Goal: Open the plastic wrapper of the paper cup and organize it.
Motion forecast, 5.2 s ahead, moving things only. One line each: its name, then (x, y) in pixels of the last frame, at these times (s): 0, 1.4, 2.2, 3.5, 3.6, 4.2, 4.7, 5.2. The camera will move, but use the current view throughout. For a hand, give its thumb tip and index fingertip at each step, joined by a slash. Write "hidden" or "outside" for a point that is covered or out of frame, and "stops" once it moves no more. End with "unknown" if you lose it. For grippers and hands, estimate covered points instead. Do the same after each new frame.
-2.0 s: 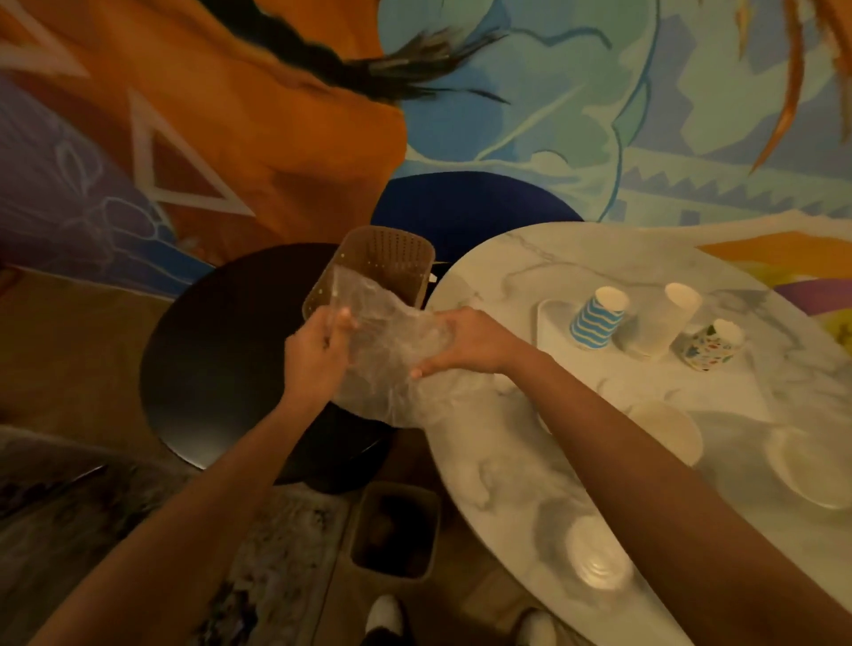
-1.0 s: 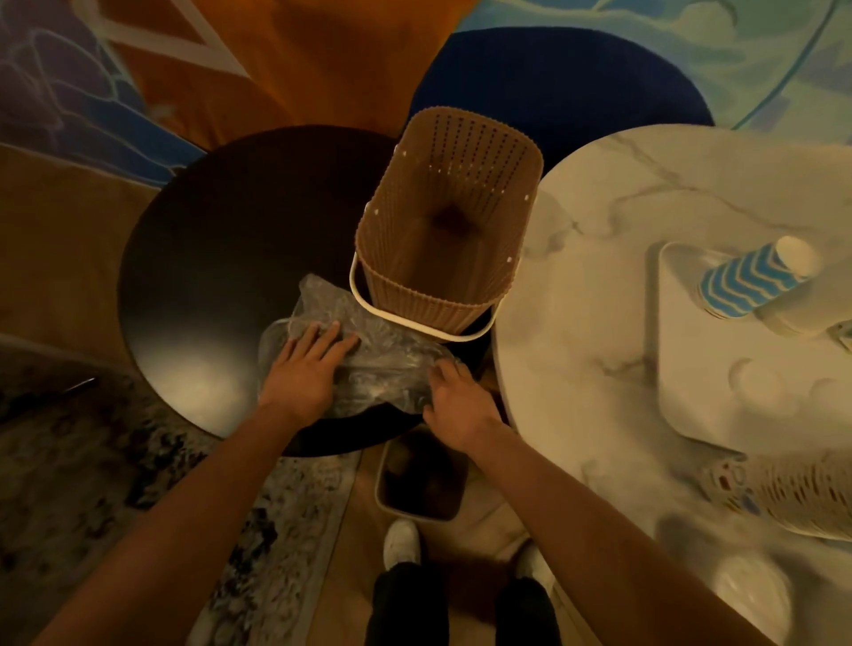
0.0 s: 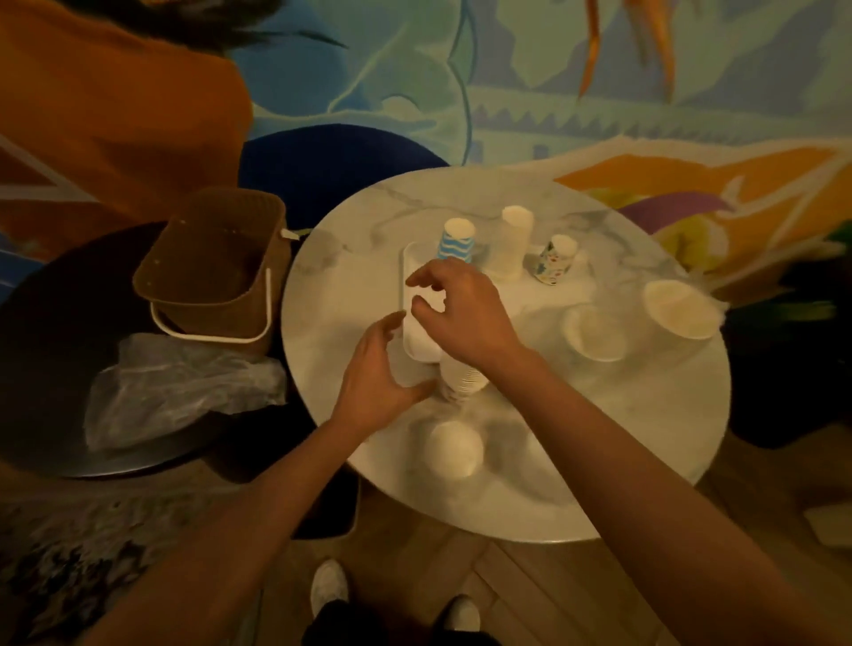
stack of blue wave-patterned paper cups: (579, 344) (557, 367) (543, 297) (515, 244) (528, 243) (584, 225) (589, 236) (601, 218)
clear plastic cup wrapper: (579, 344) (553, 367) (549, 297) (540, 230) (560, 223) (600, 210) (598, 220) (590, 226)
left hand: (443, 382)/(402, 316) (522, 391)/(447, 315) (592, 337)/(534, 280) (540, 223)/(496, 217) (554, 227)/(513, 210) (555, 240)/(555, 211) (564, 173)/(540, 158) (551, 298)/(559, 267)
right hand: (415, 301)/(408, 283) (564, 379)/(543, 309) (584, 256)/(616, 205) (586, 265)/(581, 260) (580, 257)/(579, 236) (583, 257)/(582, 225) (591, 270)/(584, 231) (597, 253)/(603, 208)

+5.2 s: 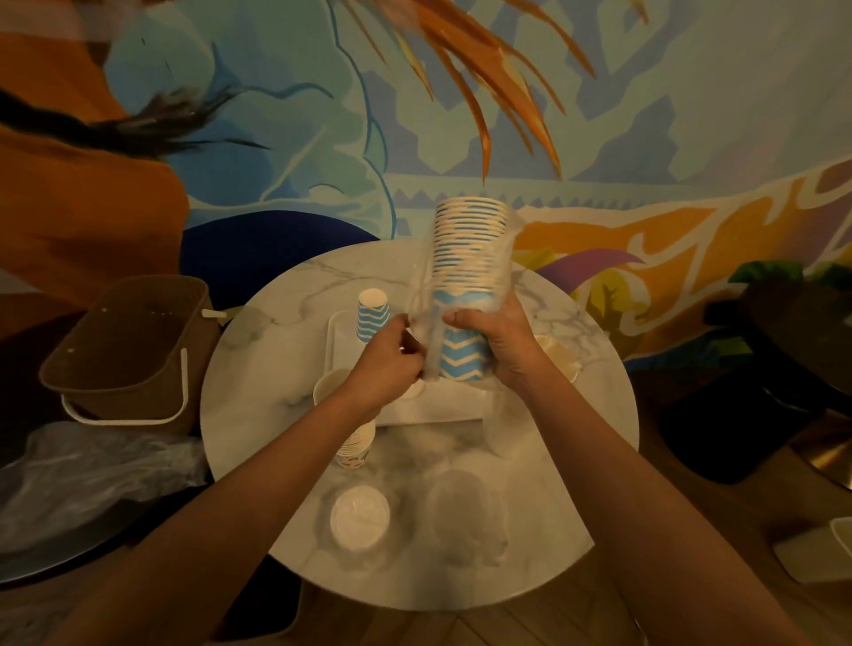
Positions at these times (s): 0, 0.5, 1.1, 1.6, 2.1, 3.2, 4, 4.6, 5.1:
stack of blue wave-patterned paper cups: (467, 286) (440, 281) (405, 259) (419, 267) (441, 266) (434, 412) (429, 424) stops
clear plastic cup wrapper: (462, 293) (440, 286) (425, 312) (432, 329) (427, 337) (358, 317) (326, 339) (129, 393) (50, 444)
left hand: (425, 360)/(431, 332) (462, 345)/(456, 307) (454, 331)/(408, 280) (450, 345)/(431, 298) (414, 369)/(415, 319) (345, 317)/(341, 304) (313, 364)/(296, 322) (103, 411)/(111, 357) outside
right hand: (441, 321)/(463, 279) (466, 243)/(447, 258) (443, 334)/(432, 304) (428, 267)/(427, 244) (411, 306)/(428, 262) (418, 445)/(440, 391) (324, 358)/(357, 293) (128, 347)/(148, 355) (132, 415)/(126, 403)

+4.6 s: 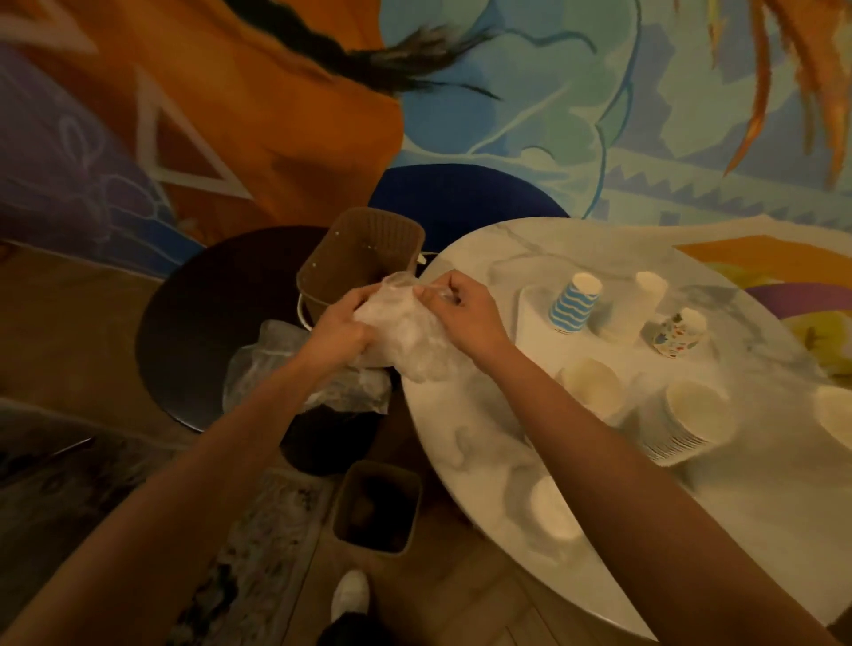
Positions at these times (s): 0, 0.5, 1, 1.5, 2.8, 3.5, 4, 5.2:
clear plastic cup wrapper: (406, 328) (300, 345) (311, 378) (319, 377) stops
stack of plain white paper cups: (825, 426) hidden hidden hidden hidden (831, 443) (825, 444) outside
clear plastic cup wrapper: (825, 426) hidden hidden hidden hidden (819, 440) (820, 438) outside
left hand: (377, 336)/(383, 287) (222, 317)/(225, 308) (281, 382)/(292, 368) (295, 379)/(303, 357) (785, 441)/(769, 363) outside/(774, 394) (846, 490)/(756, 425) outside
right hand: (417, 285)/(428, 296) (363, 338)/(360, 326) (357, 367)/(359, 368) (356, 375)/(359, 365) (805, 345)/(804, 331) (851, 421)/(843, 388) outside outside/(840, 392)

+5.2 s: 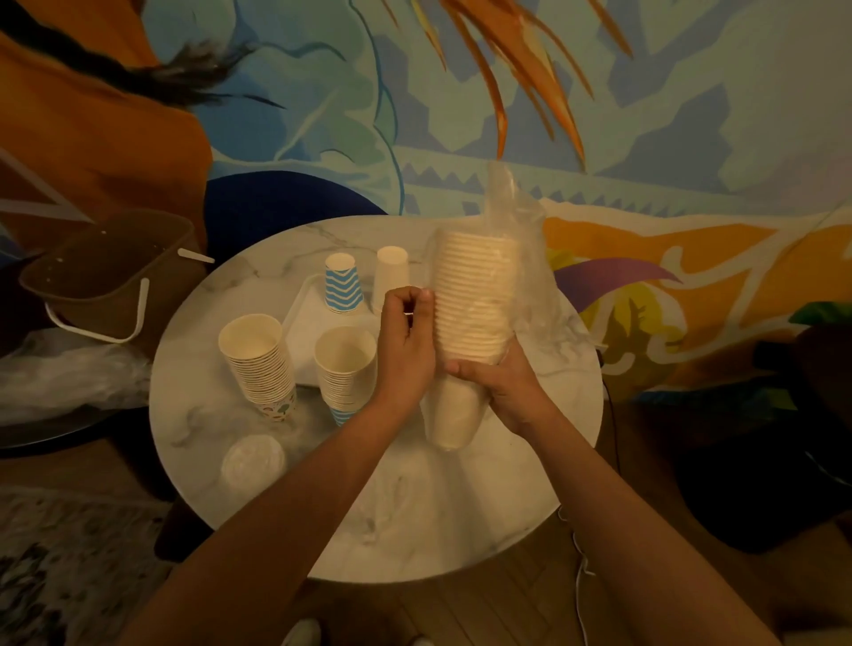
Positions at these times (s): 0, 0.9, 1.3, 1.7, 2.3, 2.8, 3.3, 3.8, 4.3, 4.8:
stack of plain white paper cups: (469, 333) (477, 325) (479, 319) (472, 306) (413, 263) (432, 279) (448, 282) (501, 249) (462, 263) (477, 288)
clear plastic cup wrapper: (490, 300) (493, 279) (465, 300) (470, 279) (449, 298) (452, 309) (444, 322) (465, 316) (482, 339) (450, 361)
left hand: (424, 294)/(426, 299) (429, 283)/(418, 264) (437, 364)/(424, 334) (495, 358)/(445, 300) (464, 302)/(406, 271) (461, 312)/(423, 281) (458, 306)/(419, 286) (445, 333)/(431, 338) (492, 335)/(446, 288) (475, 394)/(444, 338)
right hand: (443, 373)/(457, 318) (455, 353)/(473, 300) (462, 343)/(484, 291) (516, 263)/(483, 279) (468, 353)/(468, 347) (474, 288)/(479, 264) (444, 378)/(429, 337) (454, 354)/(454, 305) (464, 377)/(456, 310) (440, 337)/(479, 277)

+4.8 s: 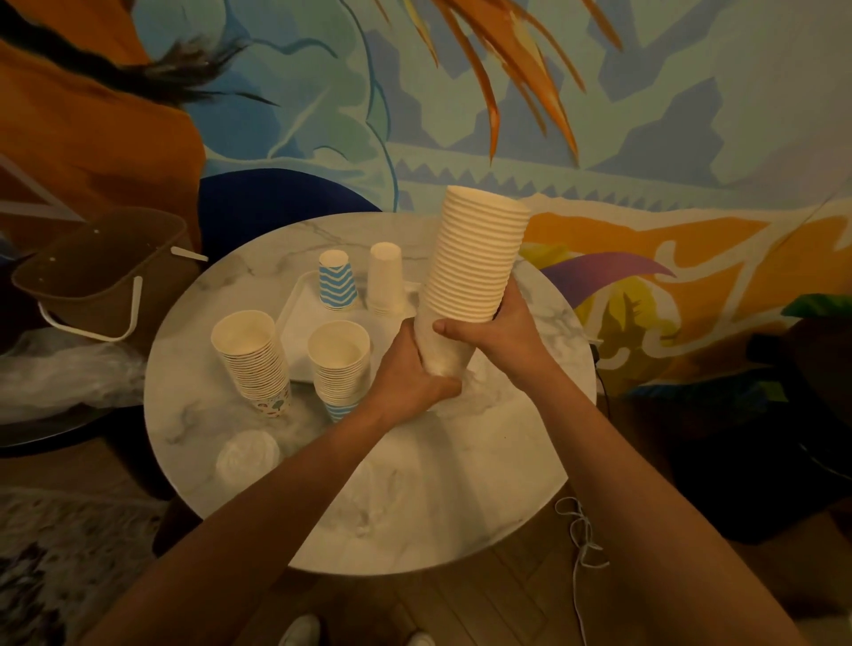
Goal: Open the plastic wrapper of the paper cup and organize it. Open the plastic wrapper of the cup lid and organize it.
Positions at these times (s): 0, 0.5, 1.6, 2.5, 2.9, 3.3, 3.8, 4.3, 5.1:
stack of plain white paper cups: (469, 282) (480, 331) (435, 372) stops
clear plastic cup wrapper: (442, 354) (405, 361) (371, 356) (67, 360) (46, 350) (37, 366) (81, 378) (78, 377) (68, 370)
left hand: (466, 386)/(436, 331) (378, 330)/(383, 328) (348, 322)/(349, 305) outside outside outside (38, 373)/(37, 362) (21, 374)/(23, 353) (99, 381)/(99, 344)
right hand: (431, 330)/(470, 271) (439, 374)/(488, 323) (414, 335)/(428, 269) (115, 280)/(130, 306) (92, 318)/(83, 296) (105, 353)/(101, 352) (78, 374)/(118, 367) (77, 382)/(114, 362) (123, 392)/(139, 385)

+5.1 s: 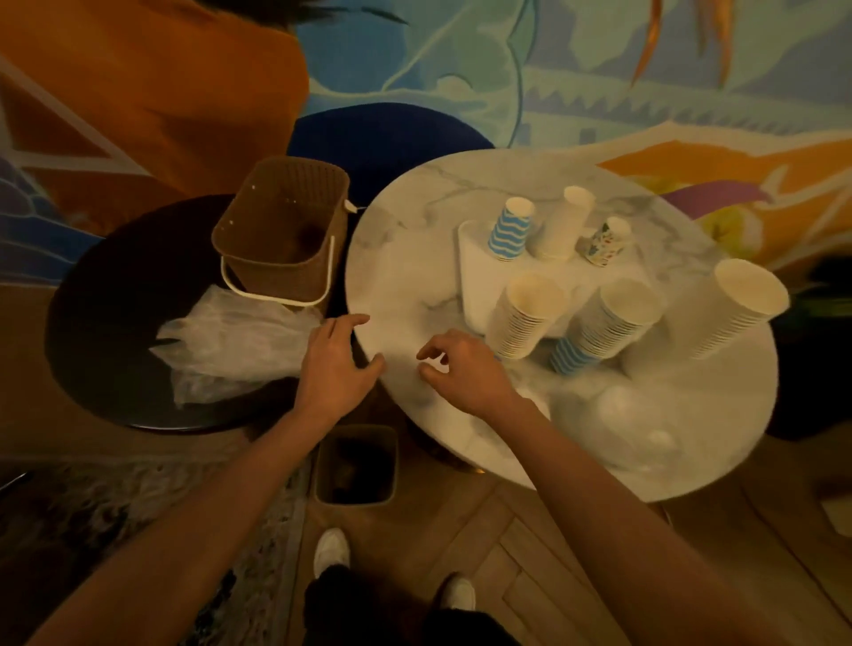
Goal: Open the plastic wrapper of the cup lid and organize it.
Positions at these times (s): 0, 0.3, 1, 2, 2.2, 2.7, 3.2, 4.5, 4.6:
small stack of white cup lids: (532, 404) (527, 405) (513, 408) (503, 397) (505, 409) (507, 416) (487, 380) (525, 406) (526, 407)
small clear plastic lid wrapper: (532, 404) (527, 407) (513, 416) (507, 407) (511, 409) (510, 414) (512, 406) (469, 406) (469, 407)
left hand: (382, 354)/(364, 317) (476, 390)/(460, 357) (508, 392)/(503, 391) (514, 411)/(501, 371) (511, 423)/(489, 368) (510, 422)/(482, 378) (492, 384)/(466, 365) (434, 407)/(445, 370) (434, 404)/(443, 371)
right hand: (419, 363)/(418, 355) (519, 406)/(515, 372) (512, 394)/(511, 395) (526, 382)/(510, 405) (529, 383)/(521, 392) (523, 385)/(519, 387) (530, 389)/(526, 400) (517, 440)/(523, 402) (512, 436)/(522, 398)

